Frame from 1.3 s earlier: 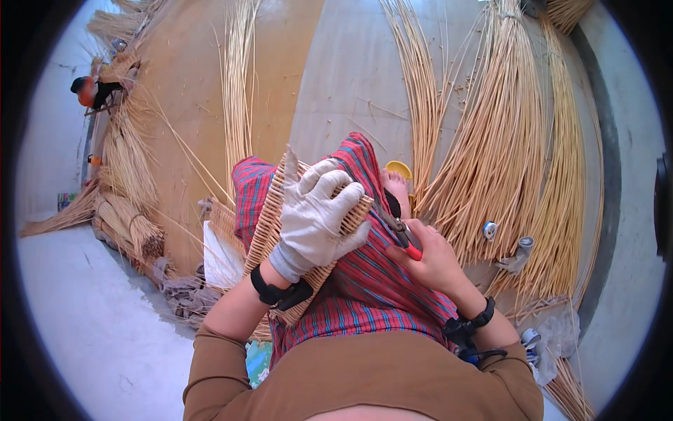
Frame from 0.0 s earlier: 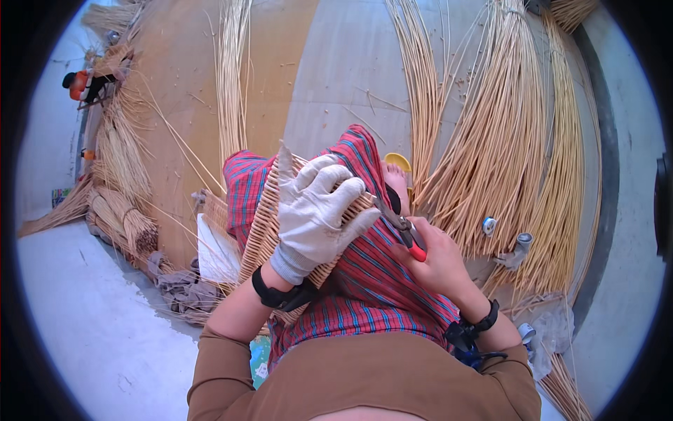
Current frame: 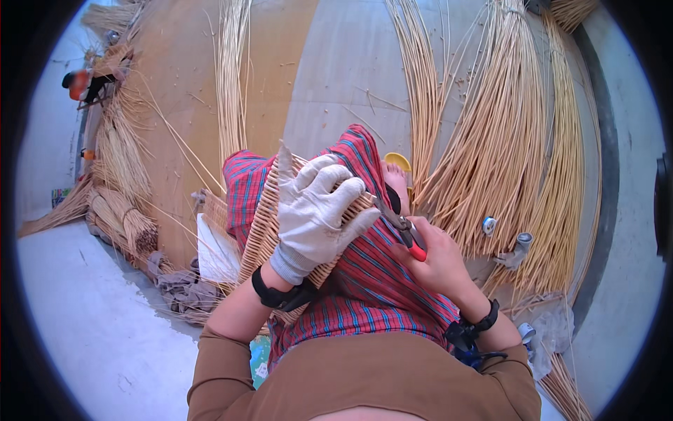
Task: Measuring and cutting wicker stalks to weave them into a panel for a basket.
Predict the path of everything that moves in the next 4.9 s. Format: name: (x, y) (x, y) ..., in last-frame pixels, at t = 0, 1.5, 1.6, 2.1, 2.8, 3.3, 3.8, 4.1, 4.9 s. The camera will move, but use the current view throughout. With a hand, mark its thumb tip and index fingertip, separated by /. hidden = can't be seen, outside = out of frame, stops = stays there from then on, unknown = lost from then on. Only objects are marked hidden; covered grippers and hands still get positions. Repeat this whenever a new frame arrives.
woven wicker panel: (289, 236) (294, 230) (304, 230) (88, 257) (188, 225) (203, 228) (207, 225) (218, 228) (245, 225)
red-handled pruning shears: (403, 232) (420, 206) (426, 208) (399, 225) (376, 245) (372, 236) (368, 207) (375, 206) (385, 165)
left hand: (374, 211)/(360, 188) (370, 258)/(353, 191) (340, 283)/(327, 231) (120, 290)/(103, 267) (201, 264)/(194, 228) (214, 263)/(216, 227) (219, 261)/(218, 224) (229, 265)/(234, 221) (252, 258)/(258, 224)
right hand: (394, 248)/(408, 225) (396, 229)/(391, 205) (396, 234)/(391, 201) (381, 239)/(389, 232) (352, 263)/(368, 220) (349, 259)/(359, 217) (346, 233)/(363, 197) (347, 224)/(366, 197) (359, 202)/(376, 179)

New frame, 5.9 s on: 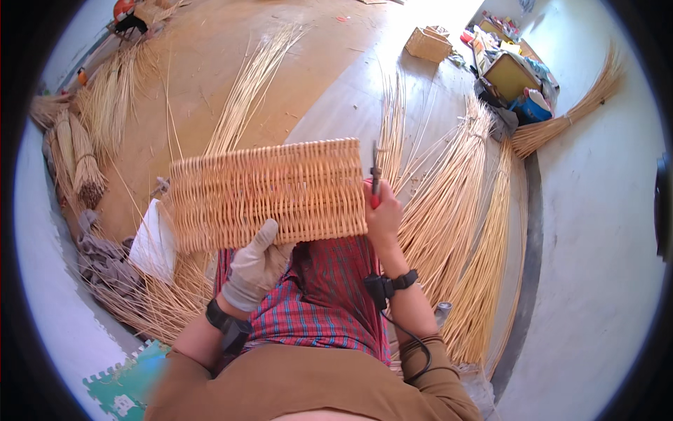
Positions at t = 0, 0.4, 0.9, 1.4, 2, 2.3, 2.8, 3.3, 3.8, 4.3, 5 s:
woven wicker panel: (269, 195) (290, 210) (296, 210) (293, 207) (294, 203) (292, 205) (292, 207) (304, 204) (290, 211) (289, 204) (282, 204)
red-handled pruning shears: (375, 177) (393, 224) (371, 245) (365, 242) (371, 237) (382, 223) (392, 224) (379, 243) (368, 239) (367, 244) (359, 238)
left hand: (269, 223)/(275, 201) (352, 287)/(365, 264) (350, 223)/(360, 196) (349, 221)/(355, 200) (351, 220)/(355, 201) (351, 220)/(355, 197) (353, 219)/(355, 195) (273, 185)/(277, 169) (305, 253)/(307, 232) (343, 214)/(350, 187) (339, 213)/(343, 194)
right hand: (359, 186)/(373, 192) (376, 232)/(375, 240) (356, 254)/(363, 256) (352, 257)/(366, 245) (361, 248)/(371, 249) (358, 237)/(359, 223) (361, 238)/(361, 226) (358, 250)/(359, 237) (347, 251)/(345, 246) (351, 256)/(359, 246) (346, 251)/(357, 239)

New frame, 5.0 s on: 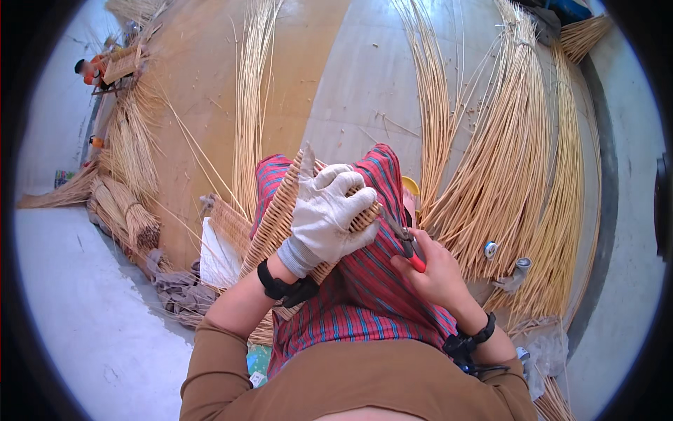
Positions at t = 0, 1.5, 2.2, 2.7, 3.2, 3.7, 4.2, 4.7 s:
woven wicker panel: (300, 234) (233, 219) (342, 261) (344, 258) (336, 260) stops
red-handled pruning shears: (407, 244) (502, 253) (501, 273) stops
left hand: (374, 222)/(372, 199) (198, 272)/(176, 243) (309, 242)/(298, 226) (308, 242)/(295, 227) (302, 247)/(291, 237) (301, 247)/(293, 237) (302, 249)/(290, 239) (308, 246)/(296, 236)
right hand: (394, 259)/(409, 234) (495, 256)/(513, 241) (427, 206)/(436, 190) (430, 199)/(435, 192) (454, 231)/(453, 228) (425, 211)/(428, 204) (423, 203)/(427, 207) (425, 200)/(422, 203)

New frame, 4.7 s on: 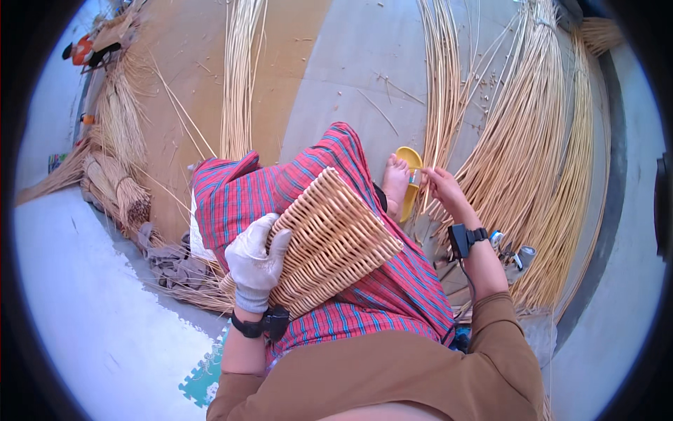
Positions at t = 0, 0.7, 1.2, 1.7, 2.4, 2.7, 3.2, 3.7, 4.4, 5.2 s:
woven wicker panel: (319, 245) (314, 269) (315, 266) (311, 267) (308, 271) (305, 271) (307, 275) (310, 271) (305, 276) (307, 281)
long wicker stalk: (433, 89) (494, 87) (487, 93) (491, 99) (488, 105) (500, 109) (492, 116) (493, 185) (500, 106) (496, 117)
left hand: (288, 231)/(274, 218) (294, 250)/(280, 240) (297, 246)/(283, 235) (299, 245)/(286, 233) (301, 244)/(285, 232) (302, 246)/(285, 234) (304, 248)/(288, 236) (296, 243)/(288, 235) (328, 203)/(330, 181) (331, 196)/(329, 178)
right hand: (424, 173)/(421, 176) (421, 149)/(417, 145) (408, 160)/(405, 163) (383, 182)/(381, 189) (371, 227)/(396, 199) (392, 201)/(399, 188) (385, 211)/(378, 213) (369, 203)/(380, 192) (364, 226)/(374, 213) (369, 208)/(373, 201)

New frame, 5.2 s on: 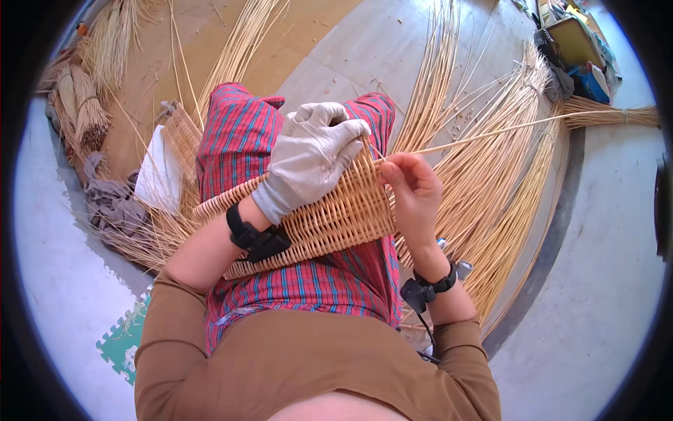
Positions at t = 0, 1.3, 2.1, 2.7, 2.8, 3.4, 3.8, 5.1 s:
woven wicker panel: (305, 219) (304, 190) (301, 184) (299, 188) (297, 188) (297, 186) (295, 162) (304, 183)
long wicker stalk: (489, 134) (430, 91) (454, 91) (445, 91) (450, 95) (460, 91) (461, 83) (458, 96)
long wicker stalk: hidden (415, 114) (433, 85) (469, 107) (469, 106) (466, 113) (487, 137) (269, 58)
left hand: (356, 143)/(360, 128) (279, 168)/(264, 165) (283, 162)/(267, 160) (287, 165)/(269, 160) (289, 166)/(270, 160) (286, 162)/(267, 152) (338, 229)/(353, 206) (303, 199)/(272, 138)
right hand: (382, 165)/(384, 161) (380, 180)/(383, 177) (413, 138)/(408, 136) (398, 148)/(402, 150) (393, 151)/(395, 153) (409, 138)/(406, 140) (345, 204)/(338, 181) (422, 149)/(424, 146)

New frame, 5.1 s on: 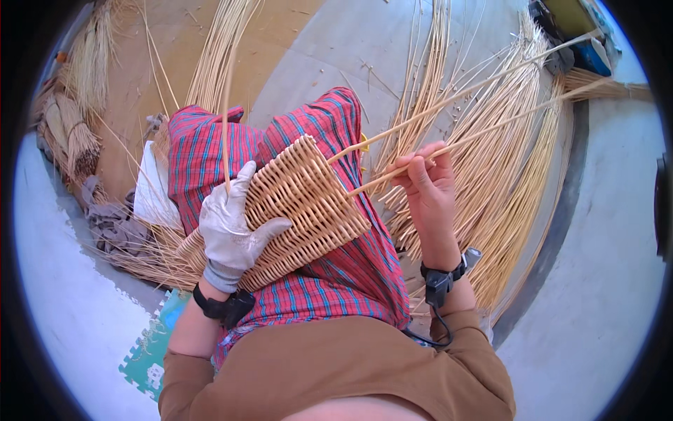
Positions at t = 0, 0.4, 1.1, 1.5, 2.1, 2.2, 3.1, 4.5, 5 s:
woven wicker panel: (286, 214) (278, 219) (275, 219) (280, 212) (290, 188) (291, 185) (277, 201) (289, 194) (298, 187)
long wicker stalk: (457, 96) (452, 102) (449, 110) (433, 91) (396, 80) (394, 77) (433, 71) (406, 74) (413, 74)
long wicker stalk: (229, 74) (233, 87) (230, 96) (222, 79) (141, 110) (137, 109) (207, 78) (224, 44) (169, 53)
long wicker stalk: (484, 132) (472, 110) (473, 116) (450, 114) (420, 99) (416, 94) (449, 90) (416, 94) (422, 98)
long wicker stalk: hidden hidden hidden hidden (406, 95) (408, 95) (471, 136) (246, 81) (188, 65)
left hand: (290, 224)/(247, 164) (292, 225)/(250, 166) (295, 221)/(253, 168) (281, 211)/(240, 161) (246, 213)/(209, 160) (248, 206)/(210, 156) (243, 198)/(228, 161) (251, 207)/(265, 193) (257, 210)/(245, 178)
right hand: (417, 158)/(420, 154) (403, 155)/(407, 151) (397, 186)/(383, 184) (367, 178)/(352, 177) (373, 161)/(381, 151) (379, 156)/(382, 148) (398, 166)/(405, 156) (396, 162)/(397, 155) (377, 175)/(382, 179)

